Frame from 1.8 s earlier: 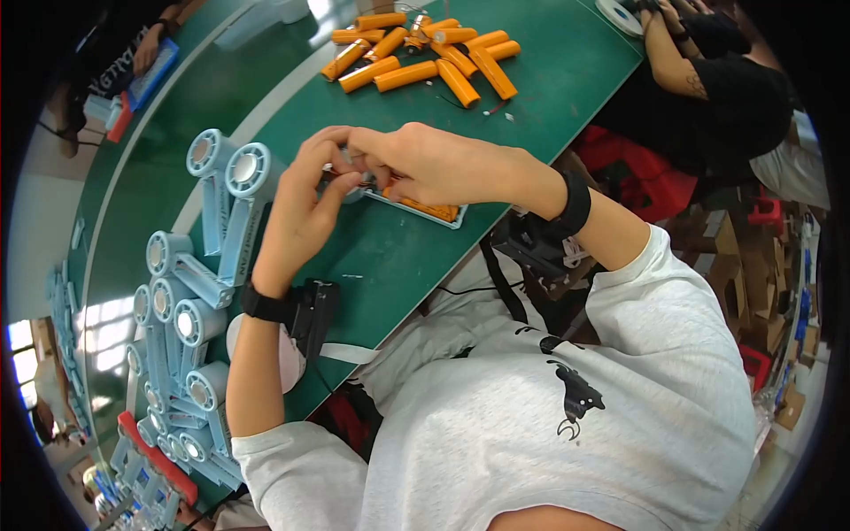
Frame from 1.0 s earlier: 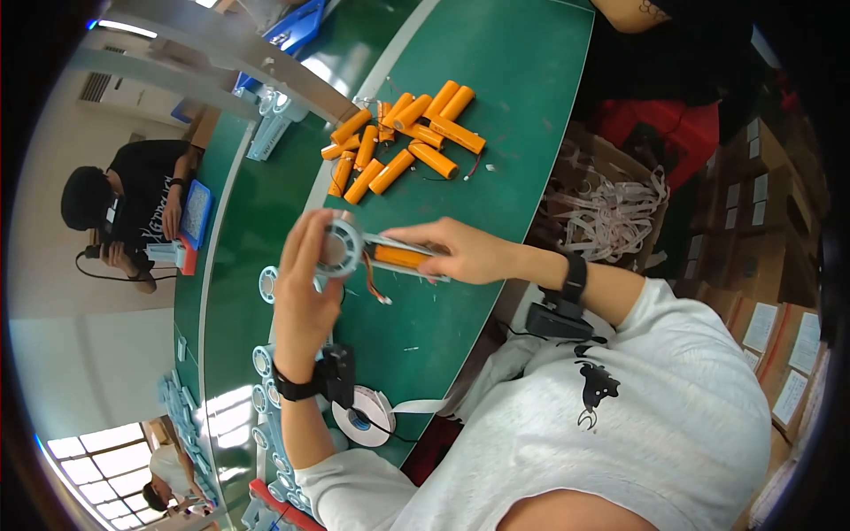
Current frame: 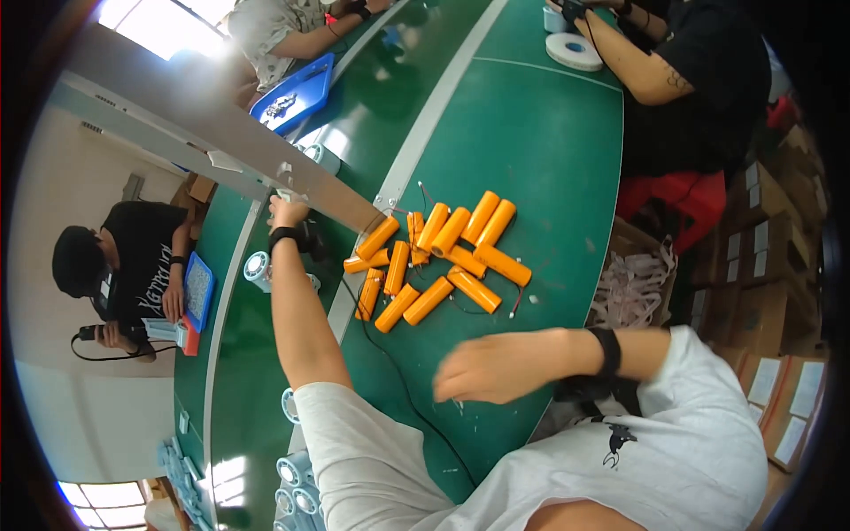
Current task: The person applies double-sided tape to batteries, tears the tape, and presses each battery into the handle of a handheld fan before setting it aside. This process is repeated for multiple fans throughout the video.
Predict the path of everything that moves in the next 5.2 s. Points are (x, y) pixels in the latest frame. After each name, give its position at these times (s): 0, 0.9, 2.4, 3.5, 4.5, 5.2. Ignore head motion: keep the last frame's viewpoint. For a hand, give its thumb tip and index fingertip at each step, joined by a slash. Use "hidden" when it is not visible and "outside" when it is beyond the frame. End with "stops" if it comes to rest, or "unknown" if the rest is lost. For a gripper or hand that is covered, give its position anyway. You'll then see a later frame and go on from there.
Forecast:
light blue handheld fan: (316, 165) (433, 383) (453, 406) stops
light blue handheld fan: (303, 159) (396, 401) (408, 413) stops
white double-sided tape roll: (402, 514) (402, 514) (466, 484) (425, 418) (443, 434) (365, 475)
orange cylindrical battery: (474, 289) (473, 236) (508, 501) (511, 431) (487, 401) (506, 374)
left hand: (303, 198)/(280, 189) (449, 408)/(387, 402) (500, 510)/(467, 493) (456, 433)/(425, 420) (498, 446)/(475, 438) (388, 486)/(362, 459)
right hand: (464, 401)/(450, 397) (475, 259)/(479, 244) (505, 499)/(498, 492) (502, 413)/(474, 386) (468, 367)/(456, 351) (496, 325)/(467, 316)

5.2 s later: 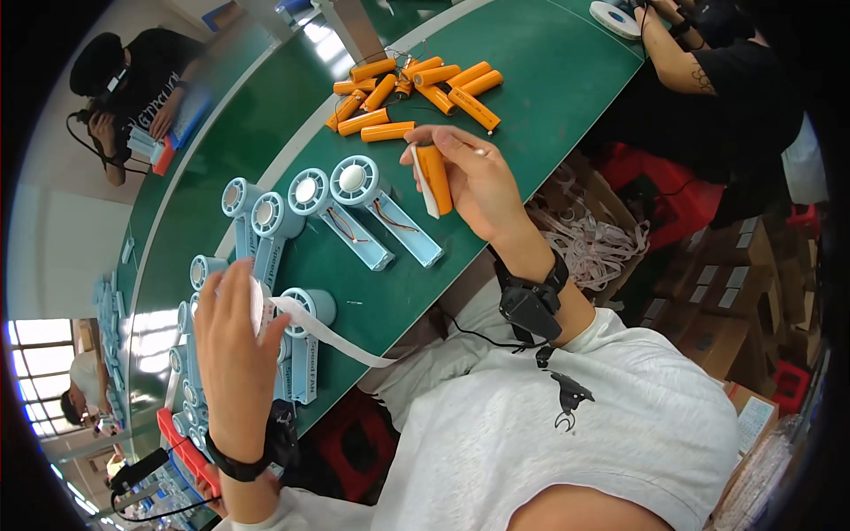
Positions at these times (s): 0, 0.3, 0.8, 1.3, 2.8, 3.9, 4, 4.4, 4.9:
light blue handheld fan: (381, 208) (381, 208) (401, 221) (390, 211) (227, 152) (247, 123) stops
white double-sided tape roll: (258, 308) (239, 314) (239, 314) (239, 314) (239, 314) (239, 314) (239, 314) (233, 317) (337, 187)
orange cylindrical battery: (433, 179) (439, 203) (401, 211) (406, 220) (240, 125) (228, 132) (228, 132) (228, 132) hidden
orange cylindrical battery: (474, 109) (474, 109) (474, 109) (474, 109) (460, 105) (394, 330) (392, 321) (363, 299) (403, 199)
left hand: (277, 320)/(257, 271) (377, 226)/(387, 212) (385, 205)/(394, 185) (387, 192)/(397, 171) (214, 162)/(205, 146) (365, 347)/(356, 327) (344, 352)/(324, 329) (276, 340)/(243, 319) (358, 401)/(316, 393)
right hand: (435, 138)/(409, 132) (447, 170)/(421, 164) (425, 215)/(414, 192) (431, 223)/(429, 209) (467, 120)/(473, 108) (375, 357)/(373, 342) (374, 351)/(381, 337) (345, 340)/(348, 298) (377, 207)/(366, 189)

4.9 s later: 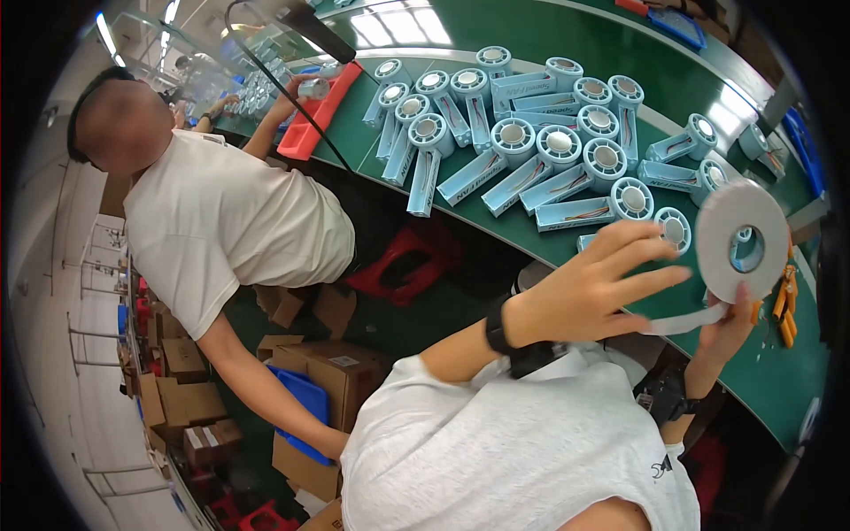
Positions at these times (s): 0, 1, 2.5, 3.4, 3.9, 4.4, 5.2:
white double-sided tape roll: (742, 244) (756, 315) (794, 322) (770, 283) (763, 265) (772, 272) (760, 252)
orange cylindrical battery: (754, 312) (736, 368) (771, 359) (768, 351) (767, 346) stops
left hand: (642, 319)/(666, 285) (744, 200)/(768, 91) (692, 239)/(736, 214) (749, 307)/(767, 259) (767, 256)/(760, 231) (742, 323)/(766, 259) (727, 287)/(762, 255)
right hand: (741, 286)/(742, 268) (737, 333)/(738, 336) (782, 330)/(774, 326) unknown

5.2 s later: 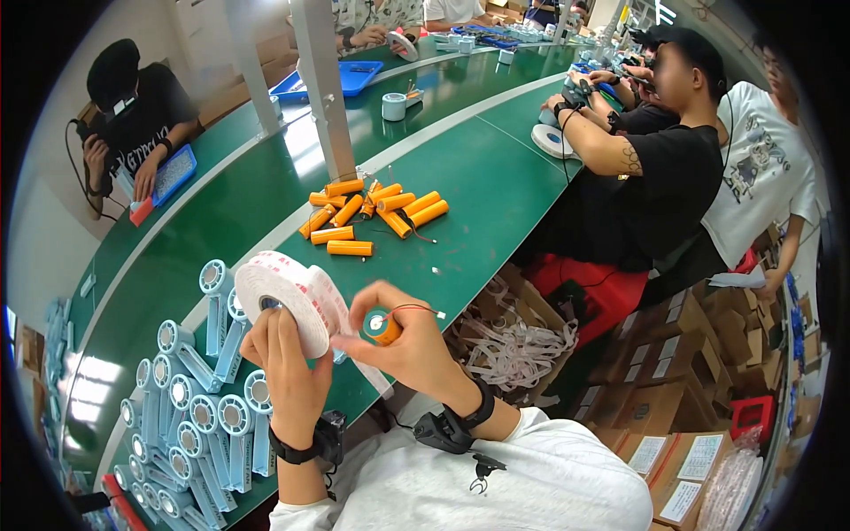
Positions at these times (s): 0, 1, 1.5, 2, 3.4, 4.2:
light blue handheld fan: (242, 312) (242, 312) (242, 312) (242, 312) (310, 323) (307, 320)
white double-sided tape roll: (291, 304) (256, 312) (296, 312) (351, 289) (366, 287) (366, 287)
orange cylindrical battery: (382, 327) (376, 328) (318, 311) (401, 212) (317, 312) (338, 317)
left hand: (323, 345)/(290, 309) (296, 347)/(262, 320) (309, 352)/(299, 317) (370, 337)/(355, 303) (315, 314)/(322, 304) (309, 280)/(307, 272)
right hand: (333, 335)/(348, 323) (407, 331)/(400, 304) (325, 287)/(316, 266) (444, 170)/(421, 162) (342, 301)/(330, 278) (359, 298)/(341, 294)

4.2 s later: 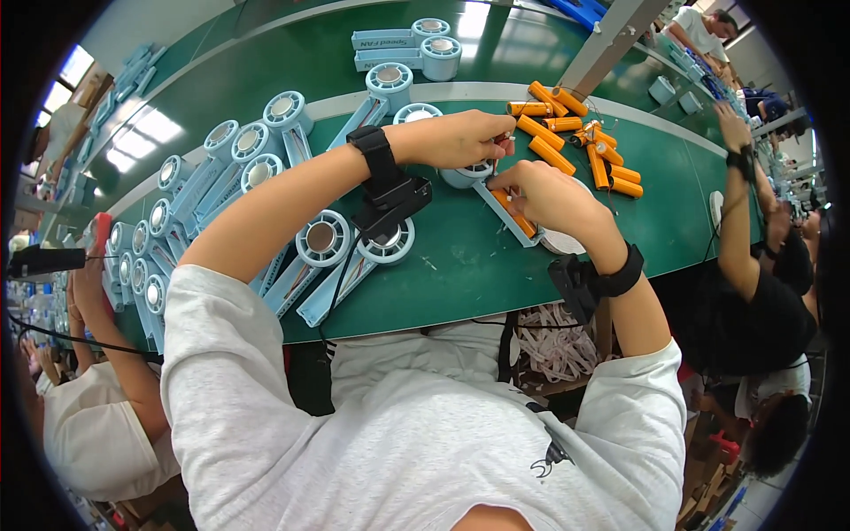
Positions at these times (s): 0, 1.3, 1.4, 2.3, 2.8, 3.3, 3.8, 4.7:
light blue handheld fan: (491, 194) (542, 39) (684, 117) stops
light blue handheld fan: (412, 57) (483, 34) (504, 54) (511, 156) stops
light blue handheld fan: (404, 36) outside (474, 10) (474, 150) stops
white double-sided tape roll: (564, 228) (564, 228) (564, 228) (578, 239) (400, 46) (453, 133) (503, 162) (487, 178)
orange cylindrical battery: (514, 212) (518, 62) (521, 62) (598, 81) stops
orange cylindrical battery: (552, 157) (552, 157) (552, 157) (552, 157) (552, 157) (553, 182) (582, 215) (547, 208)
left hand: (506, 156)/(504, 146) (442, 46)/(412, 7) (451, 77)/(405, 31) (554, 286)/(572, 240) (412, 120)/(410, 57) (445, 209)/(453, 139) (484, 232)/(502, 177) (509, 246)/(504, 182)
right hand: (525, 208)/(509, 190) (526, 52)/(528, 63) (529, 58)/(535, 63) (593, 237)/(602, 211) (530, 286)/(508, 293) (555, 201)/(561, 179) (561, 217)/(575, 194) (541, 192)/(545, 177)

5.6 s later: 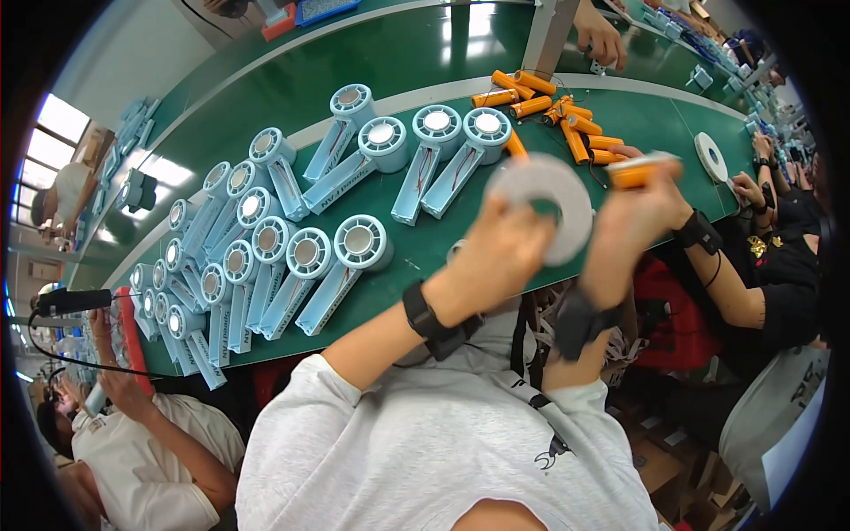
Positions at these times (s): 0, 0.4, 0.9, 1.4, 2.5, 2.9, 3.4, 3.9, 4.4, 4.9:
light blue handheld fan: (469, 157) (469, 157) (497, 217) (510, 231) (517, 227) (510, 222) (510, 216) (410, 32) (432, 57) (432, 57)
white double-sided tape roll: (539, 210) (552, 207) (552, 207) (552, 207) (552, 207) (552, 207) (552, 207) (552, 207) (583, 207) (447, 119)
orange cylindrical battery: (644, 171) (655, 201) (625, 253) (550, 245) (533, 236) (520, 230) (519, 229) (441, 30) (461, 58) (461, 58)
left hand: (533, 272)/(542, 229) (547, 171)/(577, 153) (475, 208)/(485, 159) (492, 212)/(509, 198) (498, 211)/(502, 202) (498, 177)/(501, 164) (470, 198)/(490, 156) (377, 17)/(367, 10) (525, 233)/(560, 175) (486, 176)/(466, 131)
right hand: (640, 159)/(629, 148) (665, 194)/(671, 167) (632, 259)/(627, 214) (556, 231)/(571, 197) (549, 233)/(559, 215) (536, 221)/(527, 204) (524, 226)/(510, 193) (610, 212)/(617, 208) (604, 234)/(606, 236) (586, 254)/(576, 239)

